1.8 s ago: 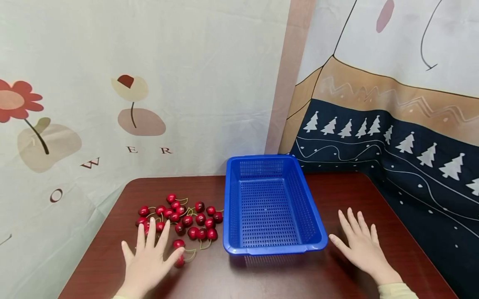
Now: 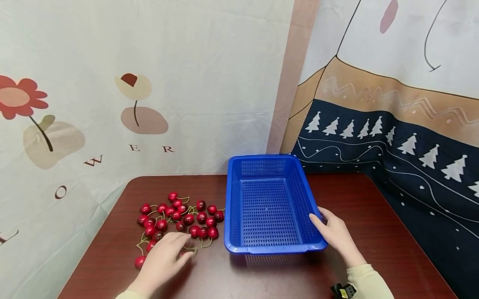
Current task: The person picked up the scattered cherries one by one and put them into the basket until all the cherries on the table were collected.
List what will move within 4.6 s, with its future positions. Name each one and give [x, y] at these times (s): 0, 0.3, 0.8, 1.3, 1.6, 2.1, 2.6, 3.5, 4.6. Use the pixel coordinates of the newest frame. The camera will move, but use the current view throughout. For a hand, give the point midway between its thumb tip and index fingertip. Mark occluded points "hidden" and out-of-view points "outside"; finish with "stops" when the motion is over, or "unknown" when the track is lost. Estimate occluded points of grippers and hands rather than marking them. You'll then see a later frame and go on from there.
pair of red cherries: hidden hidden hidden hidden hidden hidden [197, 238] [235, 199] [269, 194]
left hand: [185, 246] [189, 248] [190, 248] [191, 250] [191, 249] [190, 247] [193, 230] [230, 188] [264, 183]

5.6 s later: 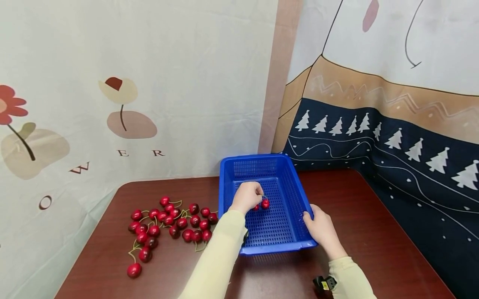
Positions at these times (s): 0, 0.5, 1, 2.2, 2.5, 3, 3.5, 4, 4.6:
left hand: [255, 197] [256, 200] [257, 197] [257, 170] [246, 174] [222, 179] [202, 191] [197, 205] [197, 227]

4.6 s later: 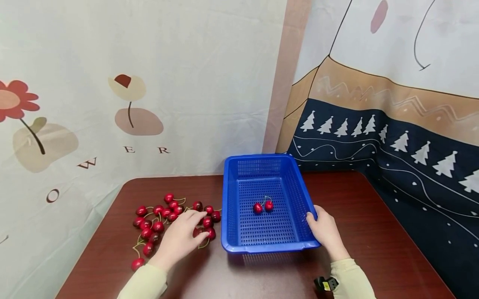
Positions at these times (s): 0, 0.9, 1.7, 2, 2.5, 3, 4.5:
pair of red cherries: [206, 233] [206, 234] [208, 230] [203, 226] [199, 219] [198, 208] [238, 171]
left hand: [200, 224] [193, 249] [192, 239] [187, 229] [181, 220] [178, 209] [219, 169]

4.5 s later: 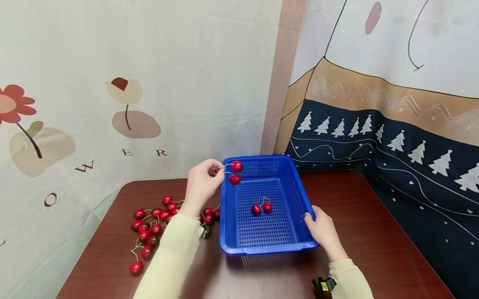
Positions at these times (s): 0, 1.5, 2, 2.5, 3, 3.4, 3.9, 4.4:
pair of red cherries: [236, 173] [255, 178] [254, 185] [252, 190] [251, 194] [250, 197] [250, 196] [246, 194]
left hand: [217, 171] [239, 176] [241, 182] [240, 186] [241, 190] [241, 191] [242, 192] [243, 176]

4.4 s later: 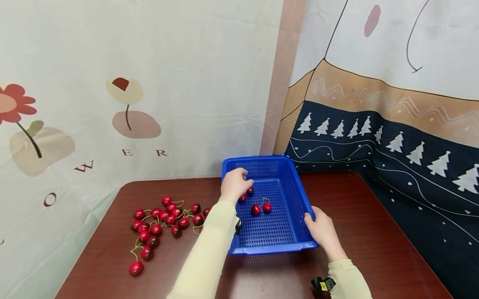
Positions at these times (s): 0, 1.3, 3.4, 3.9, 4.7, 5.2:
left hand: [243, 177] [205, 167] [215, 203] [214, 203] [208, 205] [206, 205]

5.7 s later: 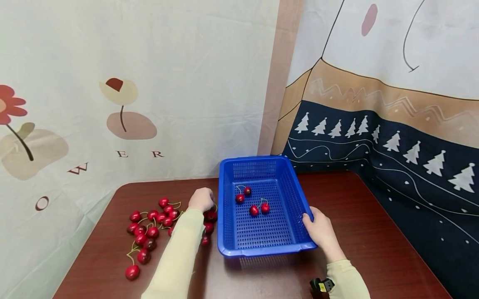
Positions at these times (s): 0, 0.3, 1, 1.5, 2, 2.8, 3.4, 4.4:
pair of red cherries: [210, 216] [209, 211] [207, 191] [213, 173] [229, 166] [250, 175] [253, 185] [255, 197]
left hand: [205, 204] [204, 199] [196, 180] [200, 164] [217, 157] [239, 167] [243, 177] [247, 189]

